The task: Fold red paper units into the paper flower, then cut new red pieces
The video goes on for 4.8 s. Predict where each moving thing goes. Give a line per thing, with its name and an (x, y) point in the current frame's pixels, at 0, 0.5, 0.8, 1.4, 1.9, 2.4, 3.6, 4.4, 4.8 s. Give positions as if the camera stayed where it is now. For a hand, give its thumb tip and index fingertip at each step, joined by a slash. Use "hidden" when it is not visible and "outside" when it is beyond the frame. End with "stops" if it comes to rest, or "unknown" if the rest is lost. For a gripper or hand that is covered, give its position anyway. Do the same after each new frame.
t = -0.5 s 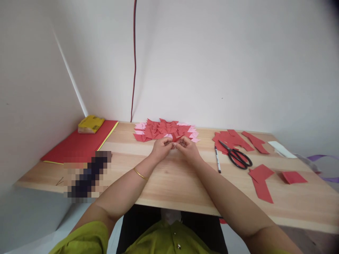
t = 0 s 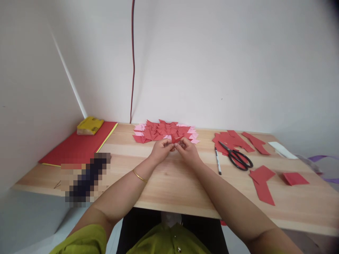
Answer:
left hand: (176, 145)/(173, 147) (177, 145)/(173, 148) (177, 145)/(175, 147) (177, 147)/(175, 150) (178, 148)/(177, 151) (176, 145)/(173, 148) (177, 145)/(173, 146) (175, 144)/(173, 145) (172, 139)/(171, 146)
right hand: (175, 144)/(178, 145) (175, 144)/(178, 146) (177, 143)/(179, 146) (176, 145)/(177, 144) (176, 145)/(177, 146) (191, 132)/(190, 135) (177, 143)/(179, 147) (174, 147)/(179, 151) (174, 147)/(178, 153)

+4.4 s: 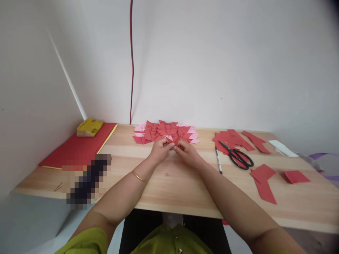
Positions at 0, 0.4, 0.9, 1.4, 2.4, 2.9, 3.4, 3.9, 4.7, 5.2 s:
left hand: (175, 144)/(173, 145) (173, 139)/(171, 146) (176, 143)/(173, 145) (174, 141)/(169, 145) (178, 146)/(177, 147) (178, 147)/(177, 148) (177, 151)/(175, 155) (178, 148)/(174, 151) (177, 146)/(176, 145) (177, 145)/(175, 143)
right hand: (174, 147)/(180, 151) (174, 148)/(179, 153) (173, 148)/(174, 153) (172, 149)/(173, 153) (178, 143)/(177, 147) (177, 144)/(177, 143) (175, 147)/(175, 149) (189, 134)/(183, 137) (177, 145)/(178, 144) (177, 144)/(177, 144)

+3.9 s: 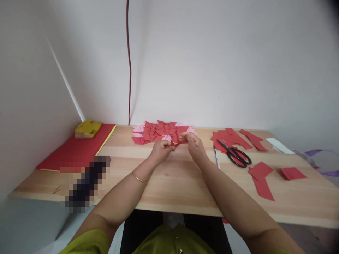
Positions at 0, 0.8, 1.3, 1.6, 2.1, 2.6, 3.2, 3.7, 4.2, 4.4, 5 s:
small red folded paper unit: (176, 143) (173, 142) (173, 143) (173, 145) stops
left hand: (176, 148)/(172, 151) (176, 146)/(174, 145) (176, 145)/(174, 143) (176, 144)/(173, 145) (174, 144)/(174, 146) (173, 142)/(173, 146) (175, 142)/(174, 146) (176, 143)/(175, 148) (177, 145)/(174, 148) (175, 144)/(173, 148) (175, 148)/(175, 151)
right hand: (187, 134)/(181, 137) (175, 145)/(176, 144) (176, 144)/(175, 144) (175, 145)/(175, 143) (176, 145)/(175, 144) (176, 146)/(175, 146) (177, 142)/(177, 147) (177, 145)/(178, 149) (174, 146)/(177, 150) (175, 146)/(175, 149) (177, 149)/(178, 151)

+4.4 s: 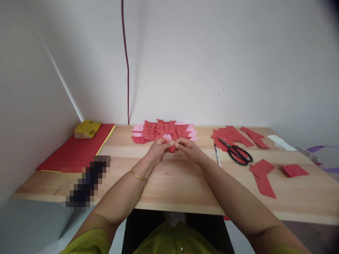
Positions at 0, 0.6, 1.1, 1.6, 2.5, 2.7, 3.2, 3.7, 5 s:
right hand: (175, 144)/(175, 148) (177, 148)/(178, 149) (176, 150)/(174, 141) (175, 148)/(174, 144) (176, 143)/(177, 143) (177, 142)/(178, 143) (176, 142)/(177, 142) (176, 142)/(176, 139) (175, 144)/(177, 146)

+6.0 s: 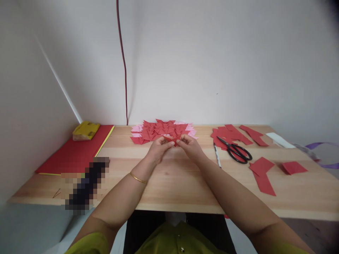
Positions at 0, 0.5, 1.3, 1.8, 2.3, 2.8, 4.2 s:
left hand: (174, 142)/(171, 138) (174, 144)/(173, 146) stops

